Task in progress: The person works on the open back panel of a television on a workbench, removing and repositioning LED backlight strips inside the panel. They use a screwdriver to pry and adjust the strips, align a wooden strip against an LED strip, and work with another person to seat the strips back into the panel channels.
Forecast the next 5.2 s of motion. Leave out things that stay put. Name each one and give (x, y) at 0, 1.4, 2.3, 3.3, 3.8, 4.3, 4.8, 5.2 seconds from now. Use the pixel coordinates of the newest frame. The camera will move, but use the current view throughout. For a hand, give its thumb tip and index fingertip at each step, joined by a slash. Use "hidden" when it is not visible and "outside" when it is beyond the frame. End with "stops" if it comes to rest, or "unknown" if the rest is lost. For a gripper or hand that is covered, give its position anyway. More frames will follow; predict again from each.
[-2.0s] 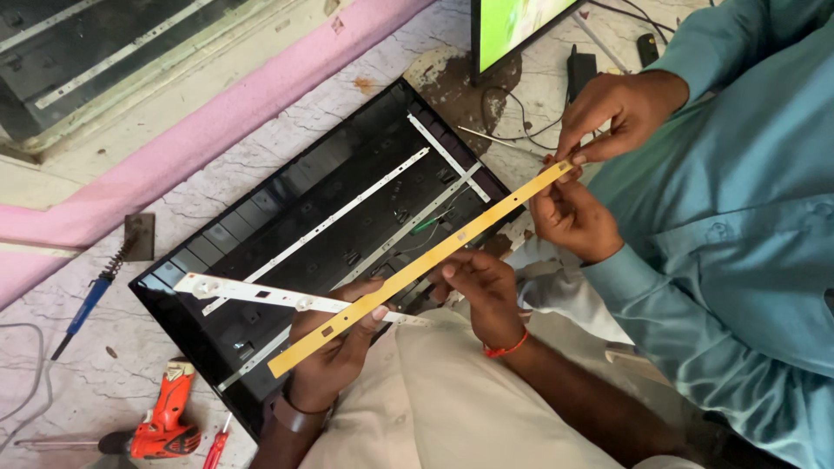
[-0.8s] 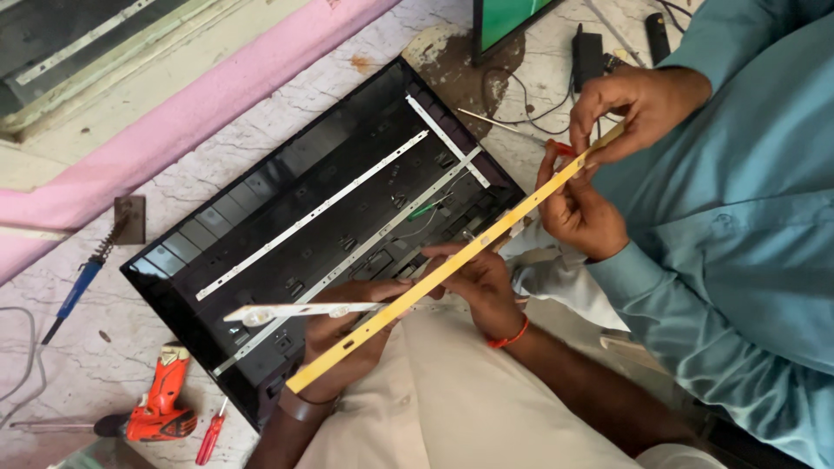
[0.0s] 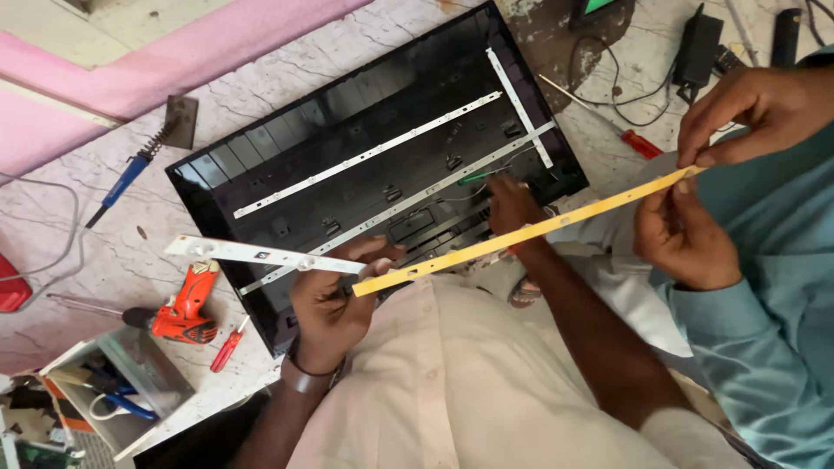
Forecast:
yellow-backed LED strip: (534, 231) (550, 252) (565, 240) (582, 236) (575, 235) (581, 233) (575, 236) (571, 236)
white LED strip with yellow backing: (280, 258) (396, 225) (505, 202) (523, 194) (515, 190) (520, 186) (514, 186) (513, 190)
green-handled screwdriver: (477, 179) (710, 374) (696, 299) (685, 294) (676, 288) (677, 288) (662, 304) (687, 281)
left hand: (378, 266)/(380, 252) (500, 259)/(508, 238) (557, 258)/(583, 217) (560, 251)/(591, 225) (553, 250)/(586, 223) (558, 245)/(589, 221) (551, 251)/(582, 224) (546, 249)/(578, 225)
right hand: (491, 200)/(487, 185) (650, 340)/(685, 346) (621, 278)/(656, 279) (611, 273)/(639, 274) (604, 267)/(633, 268) (604, 268)/(631, 268) (598, 271)/(608, 273) (613, 266)/(634, 262)

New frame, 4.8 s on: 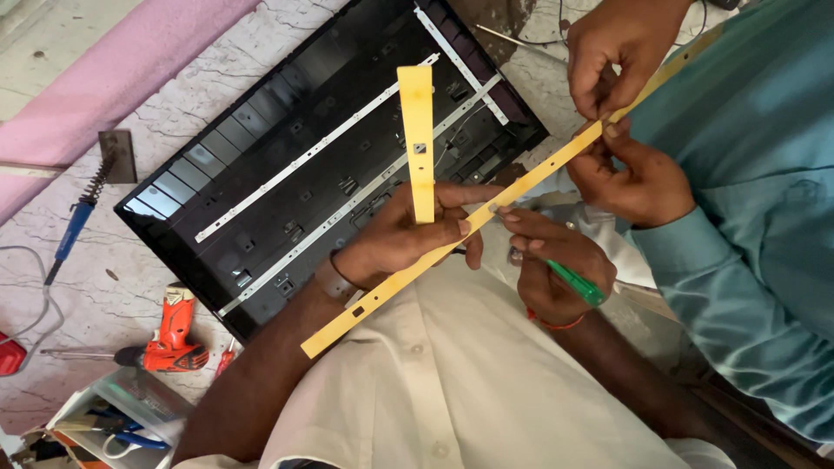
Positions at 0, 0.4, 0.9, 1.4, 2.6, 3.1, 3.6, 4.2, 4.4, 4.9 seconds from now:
yellow-backed LED strip: (494, 207) (492, 207) (483, 214) (483, 221) (455, 228) (444, 225) (439, 232) (433, 241) (435, 240) (443, 233)
white LED strip with yellow backing: (421, 167) (422, 171) (417, 175) (426, 224) (437, 246) (428, 251) (428, 270) (438, 281) (435, 278) (423, 258)
green-handled screwdriver: (564, 274) (582, 247) (560, 273) (574, 227) (506, 209) (517, 185) (517, 204) (481, 223) (497, 234) (522, 242)
left hand: (469, 228)/(502, 192) (467, 227)/(498, 194) (462, 233)/(492, 198) (453, 248)/(496, 204) (427, 264)/(477, 217) (425, 255)/(469, 208) (429, 276)/(468, 214) (426, 282)/(466, 242) (424, 279)/(463, 230) (422, 264)/(467, 210)
right hand: (529, 237)/(536, 239) (539, 231)/(558, 222) (521, 241)/(528, 239) (534, 220)/(559, 211) (485, 219)/(487, 202) (491, 207)/(501, 184) (490, 218)/(498, 199) (552, 214)/(502, 230) (566, 220)/(521, 228) (583, 233)/(574, 239)

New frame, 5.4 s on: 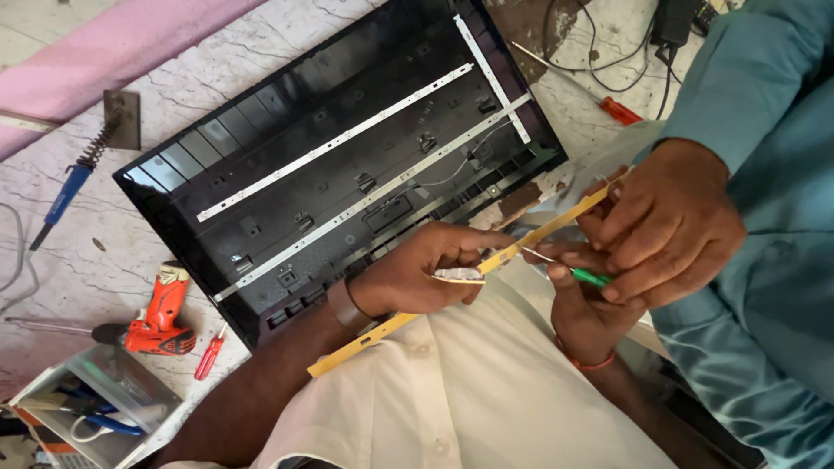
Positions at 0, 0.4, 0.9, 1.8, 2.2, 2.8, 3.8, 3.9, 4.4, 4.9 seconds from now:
yellow-backed LED strip: (502, 257) (504, 256) (502, 256) (499, 257) (490, 251) (508, 247) (505, 232) stops
white LED strip with yellow backing: (455, 276) (452, 277) (455, 271) (448, 291) (411, 252) (400, 260) (255, 305) (235, 317) (133, 385) (172, 356)
green-handled screwdriver: (580, 274) (616, 276) (591, 310) (650, 256) (648, 207) (692, 224) stops
small clear plastic piece: hidden hidden hidden hidden (374, 145) (374, 145) (376, 146) (368, 154) (319, 206) (242, 287)
left hand: (475, 285)/(522, 242) (468, 288)/(520, 248) (477, 284)/(521, 247) (475, 293)/(521, 244) (472, 264)/(503, 239) (468, 272)/(500, 256) (307, 268)/(348, 251) (265, 277)/(309, 254) (49, 423)/(131, 307) (166, 327)/(188, 324)
right hand: (648, 272)/(641, 284) (569, 243)/(559, 237) (548, 285)/(546, 274) (595, 260)/(608, 236) (598, 241)/(573, 237) (619, 230)/(602, 225) (368, 150)/(371, 142) (369, 147)/(373, 143) (334, 170)/(334, 167) (184, 333)/(168, 333)

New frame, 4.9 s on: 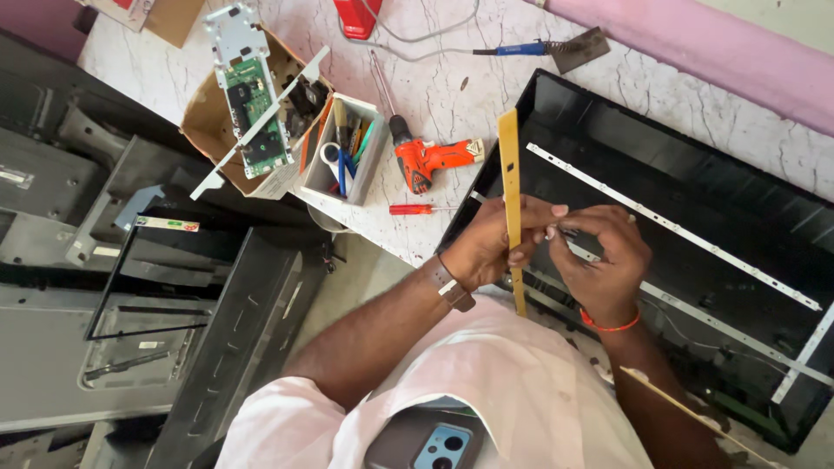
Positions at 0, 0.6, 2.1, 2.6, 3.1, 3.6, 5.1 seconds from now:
white LED strip with yellow backing: (513, 221) (407, 154) (541, 369) (535, 403) (560, 382) (570, 367) (589, 381)
left hand: (551, 210)/(545, 220) (409, 120)/(415, 132) (486, 312)/(510, 312) (490, 365)/(514, 364) (525, 337)/(548, 340) (539, 330)/(549, 328) (557, 342)/(572, 333)
right hand: (554, 226)/(567, 220) (502, 262)/(492, 264) (556, 407)/(575, 394) (560, 447)/(572, 433) (573, 441)/(588, 433) (579, 427)/(593, 423) (601, 430)/(614, 424)

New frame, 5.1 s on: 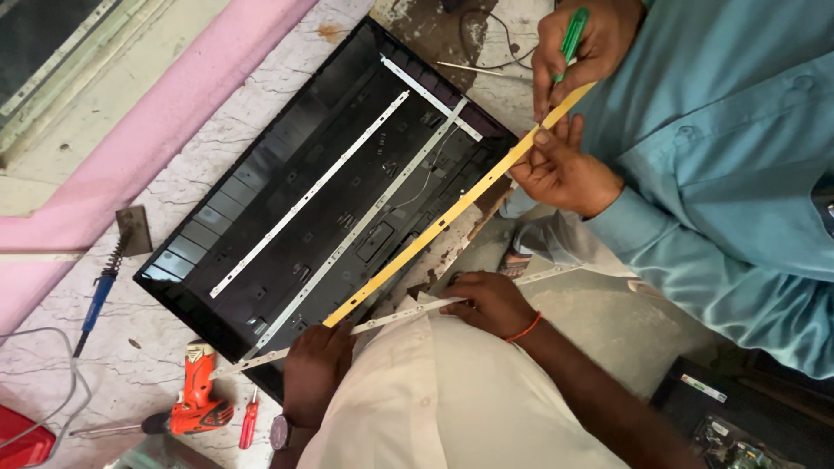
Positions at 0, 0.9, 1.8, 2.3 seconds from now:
white LED strip with yellow backing: (397, 317) (308, 359) (291, 385) (102, 466)
left hand: (353, 342)/(348, 325) (351, 350)/(346, 334) (248, 412)/(245, 405) outside
right hand: (445, 314)/(445, 299) (441, 318)/(441, 309) (477, 316)/(472, 278) (602, 110)/(589, 113)

